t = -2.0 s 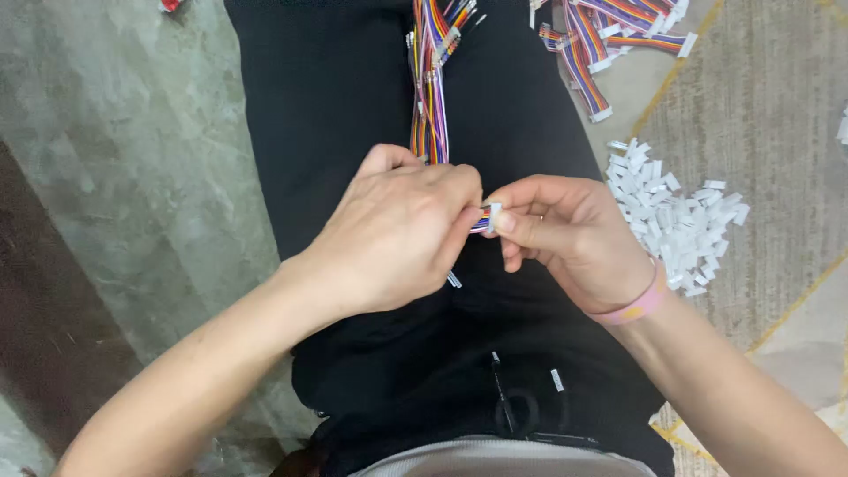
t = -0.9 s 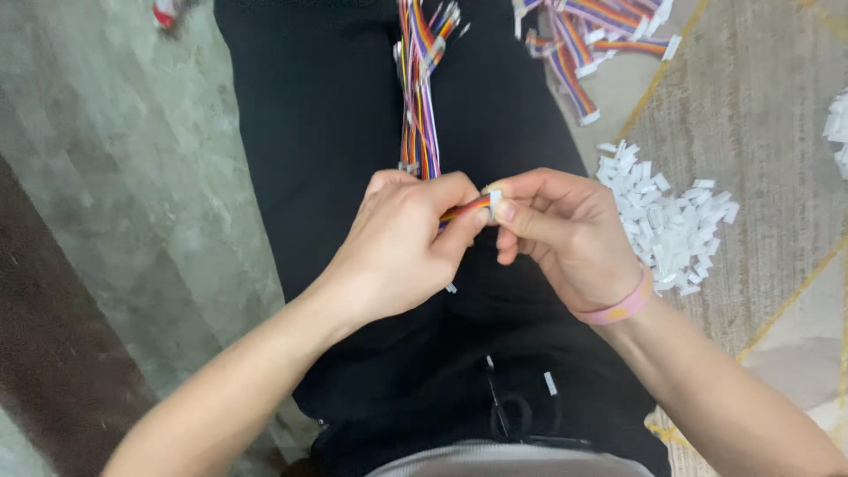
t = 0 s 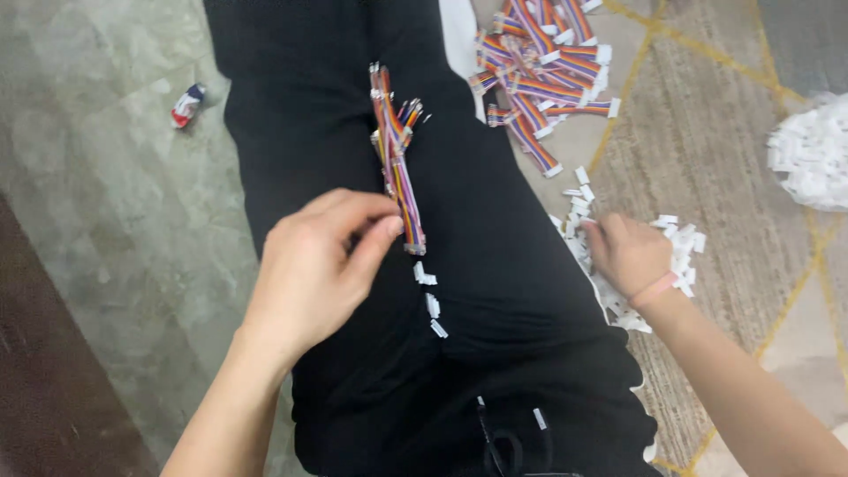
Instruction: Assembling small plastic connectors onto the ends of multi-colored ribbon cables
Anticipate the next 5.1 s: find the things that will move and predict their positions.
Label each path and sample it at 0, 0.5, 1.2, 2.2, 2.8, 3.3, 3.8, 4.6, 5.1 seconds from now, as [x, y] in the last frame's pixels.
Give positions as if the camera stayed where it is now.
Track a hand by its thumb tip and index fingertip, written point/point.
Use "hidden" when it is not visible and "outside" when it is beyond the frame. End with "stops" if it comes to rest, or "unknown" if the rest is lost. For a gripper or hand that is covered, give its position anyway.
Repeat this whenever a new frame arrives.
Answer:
rainbow ribbon cable: [405, 205] [406, 211] [414, 263] [434, 342] [439, 279] [434, 268] [460, 307] [451, 318] [423, 335]
handful of white connectors: hidden [619, 244] [480, 326] [508, 270] [502, 268] [496, 286] [502, 290] [513, 288] [514, 289]
left hand: [389, 230]/[393, 214] [405, 240]/[394, 250] [429, 324]/[427, 315] [449, 313]/[466, 316] [442, 291]/[459, 298] [432, 281]/[451, 281] [449, 321]/[465, 325] [437, 333]/[441, 350] [435, 336]/[436, 355]
right hand: [591, 222]/[607, 229] [631, 228]/[618, 214] [448, 300]/[444, 321] [452, 279]/[440, 282] [449, 266]/[438, 263] [506, 257]/[443, 238] [481, 288]/[453, 267] [489, 305]/[471, 300] [490, 313]/[472, 302]

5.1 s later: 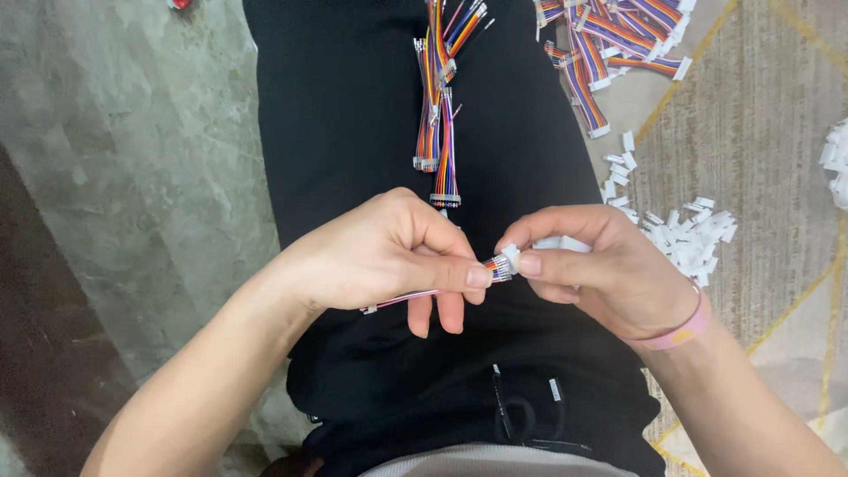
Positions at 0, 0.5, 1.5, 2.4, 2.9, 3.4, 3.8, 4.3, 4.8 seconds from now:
rainbow ribbon cable: [457, 281] [484, 265] [487, 271] [506, 288] [503, 288] [496, 283] [501, 284] [495, 285] [513, 279]
white plastic connector: [511, 257] [504, 257] [503, 267] [516, 277] [516, 272] [522, 271] [520, 271] [527, 271] [526, 265]
handful of white connectors: [562, 244] [563, 245] [562, 249] [566, 256] [565, 256] [569, 254] [572, 251] [577, 254] [573, 248]
left hand: [479, 282]/[473, 304] [481, 279]/[470, 300] [478, 272]/[472, 289] [485, 281]/[486, 294] [475, 286]/[483, 299] [474, 255]/[482, 280] [483, 256]/[491, 279] [490, 238]/[491, 276] [503, 245]/[493, 277]
right hand: [530, 267]/[511, 254] [525, 264]/[505, 250] [516, 270]/[504, 260] [511, 271]/[508, 252] [509, 267]/[506, 250] [513, 260]/[506, 244] [511, 262]/[508, 241] [517, 258]/[509, 241] [515, 255]/[508, 235]

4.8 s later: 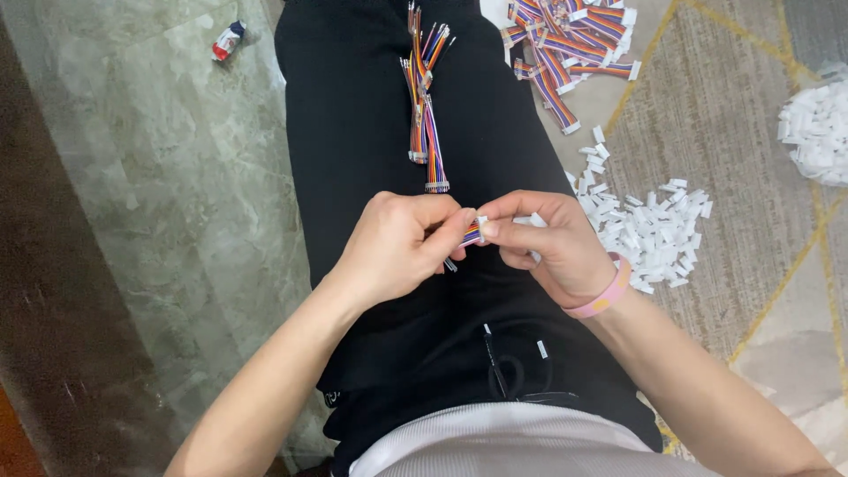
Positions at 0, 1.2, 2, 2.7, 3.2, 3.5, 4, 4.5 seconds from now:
rainbow ribbon cable: [469, 235] [471, 212] [613, 86] [568, 94] stops
rainbow ribbon cable: [435, 147] [435, 147] [435, 147] [409, 186] [413, 240] [426, 269] [422, 249] [436, 208]
white plastic connector: [482, 228] [481, 212] [643, 96] [596, 102] stops
handful of white connectors: [530, 221] [529, 214] [554, 177] [484, 231] [531, 216] [517, 206] [521, 208] [529, 206]
left hand: [466, 217]/[463, 247] [467, 218]/[457, 232] [432, 160]/[416, 143] [439, 228]/[456, 212] [419, 208]/[449, 194] [454, 241]/[473, 241] [445, 224]/[463, 237] [443, 221]/[460, 219]
right hand: [482, 231]/[476, 217] [478, 216]/[480, 199] [526, 117]/[505, 115] [437, 244]/[440, 259] [481, 225]/[464, 223] [460, 214]/[449, 214] [473, 198]/[443, 204] [474, 198]/[462, 201]

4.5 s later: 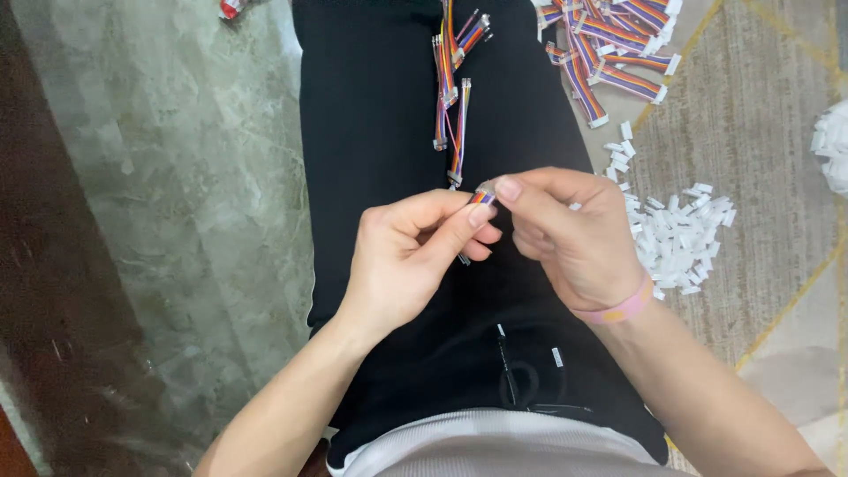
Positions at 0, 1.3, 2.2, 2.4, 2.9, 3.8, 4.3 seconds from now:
rainbow ribbon cable: [477, 203] [479, 210] [477, 213] [472, 204] [465, 246] [411, 234] [408, 235]
handful of white connectors: [574, 207] [549, 255] [529, 227] [525, 222] [529, 233] hidden hidden
few loose white connectors: [471, 251] [471, 251] [471, 251] [471, 251] [471, 251] [471, 251] [453, 250]
left hand: [479, 215]/[495, 214] [480, 224]/[495, 217] [479, 226]/[490, 212] [468, 219]/[484, 215] [473, 245]/[487, 248] [428, 213]/[442, 217] [426, 215]/[440, 220]
right hand: [513, 192]/[498, 194] [519, 190]/[485, 204] [494, 193]/[476, 202] [541, 162]/[493, 158] [522, 212]/[491, 184] [452, 225]/[452, 182] [471, 237]/[483, 228]

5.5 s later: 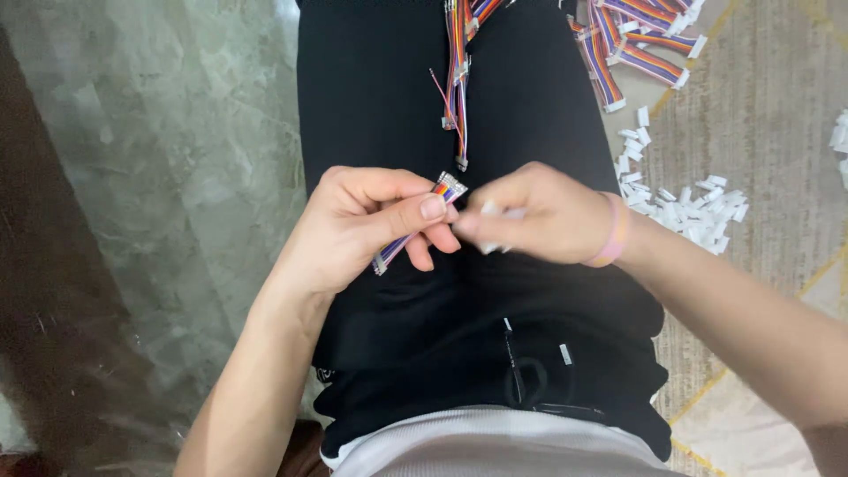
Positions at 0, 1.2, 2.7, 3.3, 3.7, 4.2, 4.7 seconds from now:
rainbow ribbon cable: [417, 223] [485, 225] [444, 245] [486, 222] [485, 213] [477, 213] [468, 225]
white plastic connector: hidden [489, 208] [506, 224] [506, 218] [500, 206] [491, 209] [495, 214]
handful of white connectors: [494, 225] [547, 210] [559, 206] [562, 202] [554, 200] [544, 208] [551, 207]
left hand: [434, 207]/[448, 212] [474, 236]/[490, 234] [483, 236]/[480, 255] [481, 234]/[478, 249] [480, 227]/[474, 247] [471, 223]/[465, 243] [472, 213]/[475, 222]
right hand: [470, 228]/[496, 254] [513, 218]/[485, 196] [526, 229]/[511, 215] [523, 223]/[508, 211] [510, 217]/[505, 203] [500, 222]/[493, 212] [508, 223]/[497, 210]

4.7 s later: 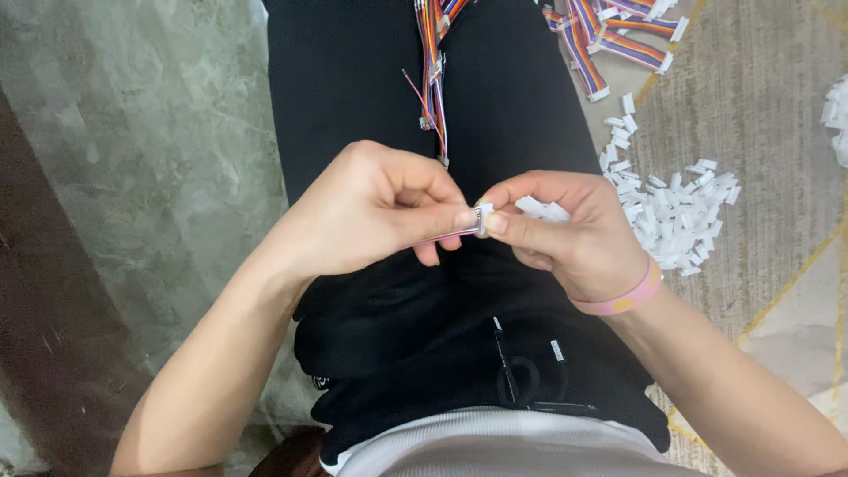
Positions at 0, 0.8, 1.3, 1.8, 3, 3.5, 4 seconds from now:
rainbow ribbon cable: [457, 231] [471, 227] [473, 218] [469, 216] [464, 205] [477, 200] [678, 65]
white plastic connector: [485, 217] [493, 216] [491, 207] [486, 211] [480, 206] [514, 199] [703, 90]
handful of white connectors: [542, 209] [547, 204] [542, 202] [535, 204] [526, 205] [561, 201] [635, 178]
left hand: [460, 219]/[463, 228] [464, 213]/[463, 227] [468, 216]/[457, 249] [463, 231]/[448, 264] [457, 206]/[435, 220] [474, 198]/[465, 191] [431, 147]/[424, 130]
right hand: [498, 227]/[487, 213] [504, 224]/[493, 210] [499, 218]/[492, 207] [494, 219]/[489, 208] [487, 212]/[480, 201] [529, 208]/[517, 187] [613, 125]/[596, 111]

